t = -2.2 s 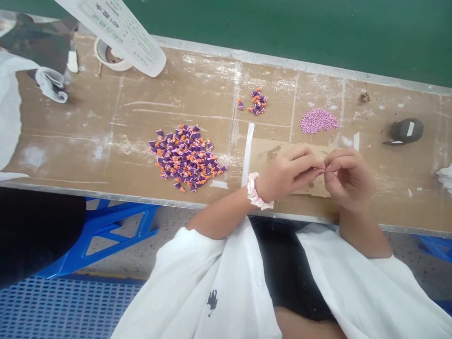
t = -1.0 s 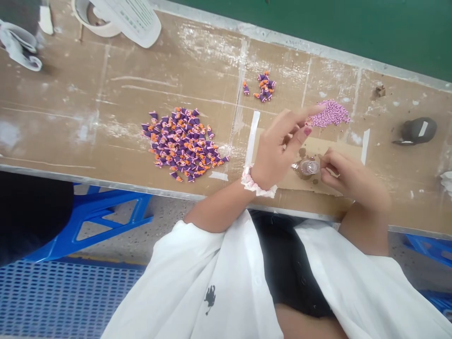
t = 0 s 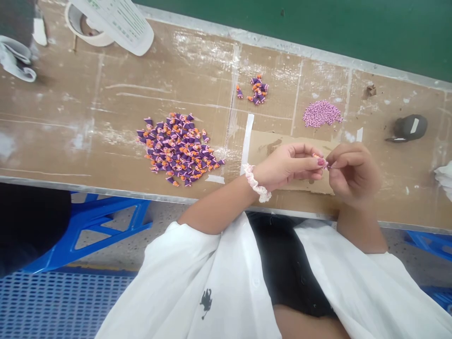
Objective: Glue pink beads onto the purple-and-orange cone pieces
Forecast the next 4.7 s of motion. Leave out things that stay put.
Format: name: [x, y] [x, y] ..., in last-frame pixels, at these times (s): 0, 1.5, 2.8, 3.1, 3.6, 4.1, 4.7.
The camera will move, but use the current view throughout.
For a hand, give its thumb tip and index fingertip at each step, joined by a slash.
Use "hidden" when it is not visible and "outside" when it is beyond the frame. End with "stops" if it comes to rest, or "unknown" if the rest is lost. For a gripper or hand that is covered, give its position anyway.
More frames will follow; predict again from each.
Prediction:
thin applicator stick: [328, 167] [344, 132] [325, 155] [328, 156] [325, 161] [330, 162] [334, 165]
purple-and-orange cone piece: [324, 163] [256, 86] hidden hidden hidden hidden hidden
left hand: [332, 163]/[320, 161] [269, 85]/[259, 80] [333, 160]/[322, 161] [335, 160]/[321, 162] [334, 160]/[316, 166] [326, 160]/[319, 164] [326, 165]/[324, 169]
right hand: [326, 169]/[334, 174] [347, 136]/[346, 141] [326, 158]/[326, 159] [324, 159]/[325, 161] [320, 163]/[324, 164] [324, 164]/[328, 163] [328, 164]/[333, 169]

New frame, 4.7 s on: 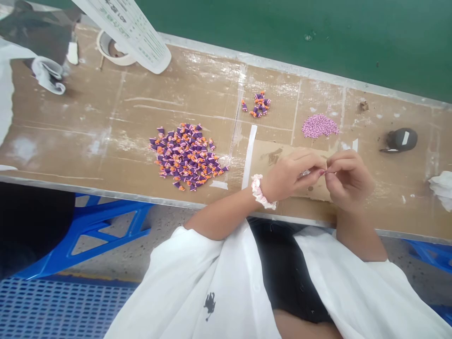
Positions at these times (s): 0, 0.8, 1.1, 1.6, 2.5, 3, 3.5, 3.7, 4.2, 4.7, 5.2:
thin applicator stick: [331, 172] [326, 162] [314, 171] [310, 174] [321, 171] [322, 175] [320, 178] [325, 176] [338, 170] [323, 168] [330, 139]
purple-and-orange cone piece: hidden hidden hidden [265, 116] [312, 166] [316, 174] [316, 178] [315, 179] [318, 168] [263, 112] hidden
left hand: [323, 173]/[322, 177] [210, 150]/[206, 154] [215, 146]/[216, 145] [270, 116]/[265, 123] [322, 161]/[310, 168] [327, 171]/[314, 176] [327, 176]/[312, 178] [327, 176]/[312, 178] [320, 167]/[317, 168] [271, 116]/[269, 107] [279, 130]/[281, 128]
right hand: [325, 172]/[329, 177] [333, 170]/[337, 176] [318, 172]/[321, 177] [313, 179]/[316, 184] [321, 175]/[327, 180] [319, 179]/[326, 182] [317, 180]/[322, 186] [315, 181]/[319, 185] [334, 174]/[344, 174] [325, 169]/[338, 178] [330, 148]/[329, 142]

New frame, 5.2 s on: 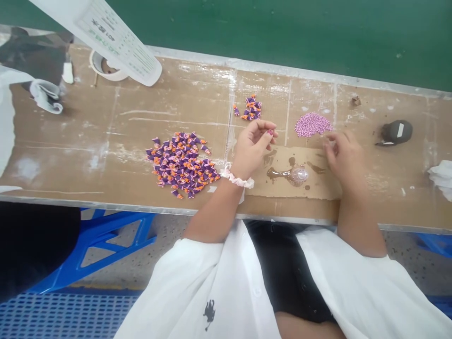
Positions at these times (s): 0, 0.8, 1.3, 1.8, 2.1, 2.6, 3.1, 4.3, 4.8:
thin applicator stick: [324, 137] [317, 135] [318, 137] [319, 138] [322, 137] [322, 139] [326, 146] [317, 170] [317, 171]
purple-and-orange cone piece: [273, 134] [279, 140] [280, 140] [279, 140] [281, 142] [283, 144] [304, 162] [312, 172] [312, 173]
left hand: [271, 132]/[273, 129] [279, 140]/[280, 137] [277, 140]/[278, 138] [276, 140]/[279, 138] [278, 142]/[281, 139] [282, 144]/[284, 142] [307, 162]/[303, 161] [318, 173]/[313, 176] [315, 175]/[312, 176]
right hand: [325, 145]/[323, 139] [319, 140]/[317, 137] [375, 128]/[380, 128] [322, 142]/[320, 141] [323, 140]/[321, 140] [326, 142]/[324, 143] [328, 149]/[327, 150] [312, 173]/[316, 174] [313, 174]/[318, 176]

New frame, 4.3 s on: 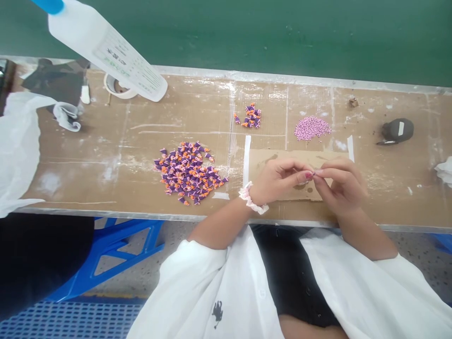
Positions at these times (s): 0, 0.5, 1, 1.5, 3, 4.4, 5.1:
purple-and-orange cone piece: [311, 174] [312, 176] [311, 176] [310, 176] [313, 179] [317, 186] [315, 184]
left hand: [317, 176]/[314, 178] [314, 178]/[312, 178] [315, 178]/[308, 180] [315, 178]/[308, 179] [319, 186]/[308, 181] [319, 189]/[314, 189] [317, 185]/[315, 187]
right hand: [313, 176]/[316, 177] [314, 177]/[318, 178] [311, 178]/[316, 177] [311, 177]/[314, 178] [312, 181]/[315, 182] [316, 187]/[321, 188] [314, 184]/[320, 187]

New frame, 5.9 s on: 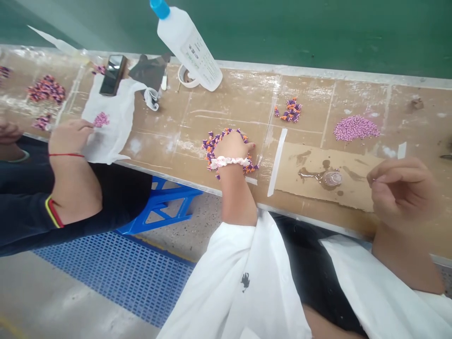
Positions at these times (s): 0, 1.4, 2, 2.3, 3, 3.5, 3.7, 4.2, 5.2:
thin applicator stick: hidden [346, 169] [344, 170] [341, 177] [346, 171] [351, 172] [350, 172] [346, 176] [356, 160]
purple-and-orange cone piece: hidden [322, 136] [321, 137] [324, 141] [331, 151] [346, 171] [345, 172] [341, 176] [286, 114]
left hand: [251, 148]/[242, 147] [318, 130]/[319, 134] [322, 129]/[316, 139] [328, 134]/[319, 142] [340, 143]/[333, 149] [355, 164]/[343, 172] [356, 166]/[343, 173] [355, 170]/[338, 173] [287, 118]/[287, 116]
right hand: [368, 182]/[379, 185] [350, 176]/[352, 180] [349, 181]/[353, 186] [345, 184]/[351, 189] [350, 178]/[351, 182] [352, 173]/[354, 179] [350, 175]/[353, 180] [345, 177]/[350, 183] [360, 163]/[361, 166]

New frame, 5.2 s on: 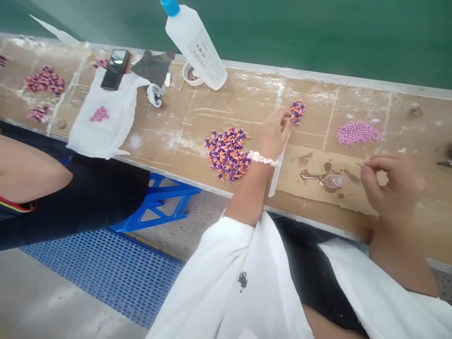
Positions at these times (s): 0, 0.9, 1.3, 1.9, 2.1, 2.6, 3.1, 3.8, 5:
thin applicator stick: [359, 164] [368, 147] [360, 146] hidden hidden hidden [357, 164] [360, 179] hidden
purple-and-orange cone piece: hidden [290, 124] [309, 138] [344, 157] [346, 159] [347, 161] [344, 162] [345, 173] [341, 155]
left hand: [291, 121]/[291, 119] [290, 126]/[292, 128] [317, 130]/[310, 134] [347, 172]/[348, 168] [347, 173]/[353, 168] [344, 171]/[355, 167] [355, 163]/[342, 164] [363, 184]/[350, 182] [347, 157]/[348, 158]
right hand: [362, 167]/[363, 170] [371, 156]/[367, 149] [363, 151]/[360, 151] [362, 165]/[360, 169] [356, 168]/[354, 172] [355, 168]/[355, 171] [356, 169]/[359, 168] [356, 180]/[362, 186] [365, 178]/[372, 182]

